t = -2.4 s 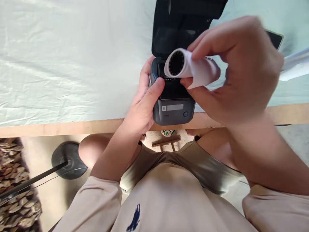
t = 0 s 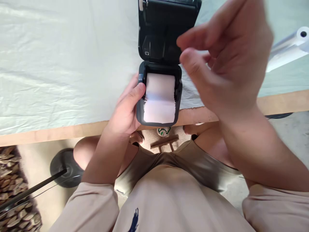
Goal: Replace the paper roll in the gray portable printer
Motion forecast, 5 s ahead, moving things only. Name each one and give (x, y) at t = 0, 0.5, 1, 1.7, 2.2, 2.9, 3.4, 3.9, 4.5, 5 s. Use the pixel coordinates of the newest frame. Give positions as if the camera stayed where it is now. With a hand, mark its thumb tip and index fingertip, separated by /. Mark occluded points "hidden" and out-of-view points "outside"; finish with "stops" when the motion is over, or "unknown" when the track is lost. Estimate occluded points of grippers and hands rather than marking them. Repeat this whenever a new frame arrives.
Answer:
gray portable printer: (160, 89) (166, 91) (159, 88) (159, 87) (160, 86) (157, 90) (158, 88) (157, 91) (155, 90) (158, 93)
paper roll with wide black core: (160, 92) (168, 96) (236, 26) (201, 61) stops
paper roll with narrow core: (288, 50) (288, 50) (288, 50) (288, 50) (285, 45) (145, 81) (147, 96) (154, 118) (148, 116) (142, 106)
left hand: (148, 77)/(154, 71) (158, 79)/(158, 70) (146, 74)/(153, 73) (146, 74)/(152, 69) (148, 74)/(153, 74) (145, 78)/(149, 69) (157, 94)/(148, 70) (155, 103)/(140, 60) (126, 69)/(145, 70) (141, 74)/(153, 70)
right hand: (183, 52)/(194, 60) (168, 93)/(173, 93) (218, 64)/(212, 27) (197, 68)/(204, 27) (270, 63)/(295, 20) (168, 81)/(146, 60) (170, 82)/(171, 80) (155, 91)/(158, 52) (155, 90)/(153, 47) (185, 38)/(184, 39)

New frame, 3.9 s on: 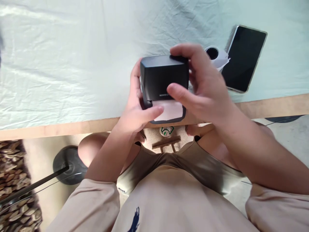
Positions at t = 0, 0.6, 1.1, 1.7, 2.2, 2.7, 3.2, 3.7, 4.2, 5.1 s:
gray portable printer: (164, 89) (162, 89) (166, 90) (170, 91) (165, 86) (166, 85) (163, 86) (166, 88) (169, 87) (168, 92)
paper roll with wide black core: (215, 59) (215, 59) (215, 59) (215, 59) (215, 59) (215, 59) (222, 33) (175, 88) (170, 98) (170, 114)
paper roll with narrow core: (168, 110) (159, 111) (157, 99) (168, 97) (300, 26) (288, 53) stops
left hand: (163, 100)/(148, 59) (135, 67)/(153, 69) (151, 71)/(161, 69) (158, 83)/(161, 69) (148, 71)/(156, 72) (148, 68)/(159, 70) (146, 74)/(155, 71) (155, 77)/(157, 66) (172, 101)/(157, 64) (147, 73)/(162, 74)
right hand: (164, 89)/(167, 52) (164, 87)/(162, 47) (198, 37)/(194, 39) (177, 99)/(167, 80) (267, 18)/(283, 6) (277, 37)/(303, 6) (204, 61)/outside (175, 84)/(173, 81) (145, 97)/(146, 70) (168, 99)/(167, 60)

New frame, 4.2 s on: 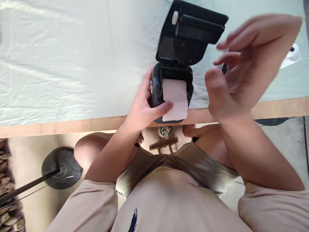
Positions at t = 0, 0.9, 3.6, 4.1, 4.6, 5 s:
paper roll with wide black core: (174, 97) (175, 111) (201, 75) stops
paper roll with narrow core: (291, 56) (291, 56) hidden (177, 79) (182, 84) (176, 87)
left hand: (175, 100)/(161, 66) (155, 73)/(166, 75) (157, 76)/(158, 69) (158, 79)/(155, 69) (158, 80)/(159, 70) (158, 80)/(157, 71)
right hand: (151, 96)/(152, 71) (171, 99)/(172, 62) unknown

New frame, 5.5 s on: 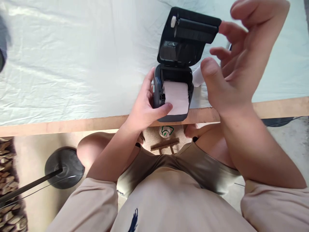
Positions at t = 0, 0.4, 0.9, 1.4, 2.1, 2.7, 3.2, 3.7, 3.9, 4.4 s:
paper roll with wide black core: (198, 77) (198, 77) (198, 77) (198, 77) (198, 77) (198, 77) (198, 77) (201, 67) (216, 53) (196, 74)
paper roll with narrow core: (176, 95) (178, 111) (174, 114) (175, 114) (178, 97) (229, 78) (290, 56) stops
left hand: (175, 103)/(152, 65) (173, 109)/(146, 60) unknown
right hand: (200, 62)/(200, 32) (175, 93)/(172, 71) (171, 96)/(158, 78) (177, 100)/(171, 77) (179, 94)/(177, 88) unknown

